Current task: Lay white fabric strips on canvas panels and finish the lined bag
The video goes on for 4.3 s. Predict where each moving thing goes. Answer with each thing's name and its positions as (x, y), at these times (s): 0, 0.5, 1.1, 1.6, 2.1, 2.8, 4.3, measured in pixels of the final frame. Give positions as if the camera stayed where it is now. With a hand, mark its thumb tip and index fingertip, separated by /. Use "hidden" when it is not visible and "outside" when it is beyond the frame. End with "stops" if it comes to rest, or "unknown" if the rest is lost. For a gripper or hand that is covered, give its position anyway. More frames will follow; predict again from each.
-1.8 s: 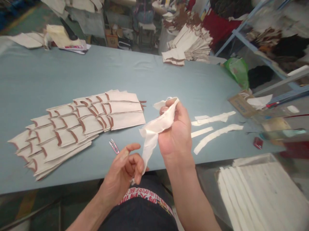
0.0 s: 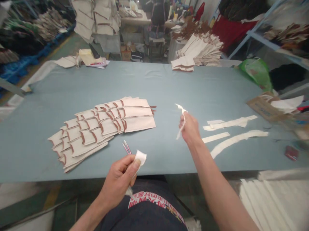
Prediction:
wide white fabric strip: (138, 160) (146, 154) (162, 145) (169, 136) (173, 131) (171, 133) (149, 148)
narrow white fabric strip: (169, 132) (171, 155) (183, 159) (191, 144) (191, 137) (188, 129) (173, 149)
left hand: (139, 160)/(140, 170) (147, 155)/(149, 147) (161, 143)/(157, 150) (159, 141)/(157, 159) (164, 144)/(157, 159) (161, 147)/(148, 163) (134, 176)/(129, 191)

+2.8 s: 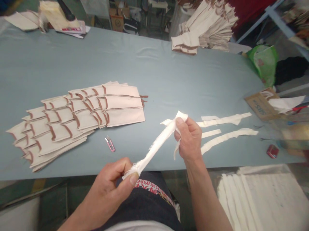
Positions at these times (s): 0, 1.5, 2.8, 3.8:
wide white fabric strip: (154, 148) (118, 174) (113, 191) (121, 183)
narrow white fabric strip: (177, 142) (149, 187) (149, 215) (150, 186)
left hand: (137, 170)/(119, 188) (96, 210)/(91, 224) (119, 227)/(116, 196) (110, 217)/(105, 213)
right hand: (176, 117)/(175, 129) (136, 145)/(139, 152) (127, 164)/(140, 172) (138, 148)/(143, 156)

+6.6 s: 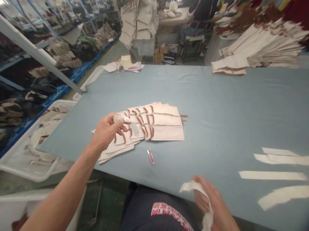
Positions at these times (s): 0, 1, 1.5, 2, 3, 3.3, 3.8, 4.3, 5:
wide white fabric strip: hidden (235, 222) (214, 200) (197, 182) (194, 187) (200, 197) (200, 203) (189, 191) (186, 189)
narrow white fabric strip: (122, 120) (168, 106) (133, 99) (136, 109) (144, 132) stops
left hand: (125, 121)/(124, 123) (173, 108)/(168, 108) (131, 98)/(131, 99) unknown

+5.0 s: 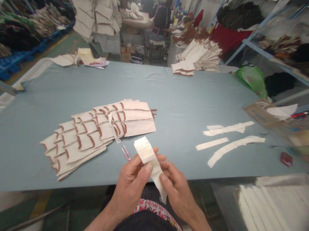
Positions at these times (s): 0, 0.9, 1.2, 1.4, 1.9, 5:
wide white fabric strip: (152, 164) (153, 167) (158, 164) (157, 162) (146, 156) hidden
left hand: (151, 164)/(158, 154) (135, 155)/(149, 164) (147, 173)/(157, 177) (152, 170)/(155, 177) (151, 156)/(154, 165) unknown
right hand: (159, 173)/(152, 169) (172, 157)/(179, 169) (171, 150)/(180, 159) (170, 148)/(178, 156) (157, 153)/(152, 146) (134, 78)/(135, 84)

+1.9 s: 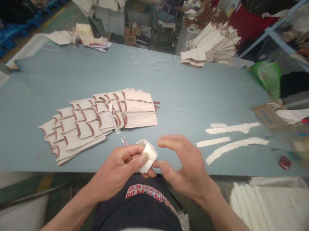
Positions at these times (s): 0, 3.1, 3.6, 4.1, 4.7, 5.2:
wide white fabric strip: (148, 156) hidden hidden (111, 154) (105, 148) (99, 158)
narrow white fabric strip: hidden (140, 83) (128, 94) (131, 104) (128, 112) (128, 112)
right hand: (160, 153)/(155, 144) (138, 64)/(138, 72) (123, 97)/(125, 98) (133, 122)/(132, 119) (105, 151)/(104, 147) (103, 151)/(102, 156)

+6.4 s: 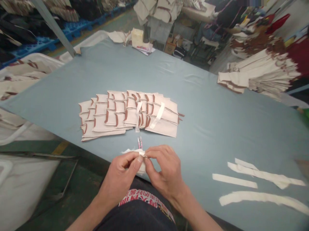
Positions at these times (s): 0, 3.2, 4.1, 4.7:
wide white fabric strip: (140, 160) (118, 141) (120, 146) (126, 145)
narrow white fabric strip: hidden (157, 114) (147, 113) (145, 114)
left hand: (143, 156)/(143, 169) (115, 136)/(115, 153) (119, 141)/(117, 157) (125, 139)/(130, 150)
right hand: (148, 156)/(145, 160) (150, 116)/(150, 113) (140, 131)/(141, 133) (138, 148)/(137, 141)

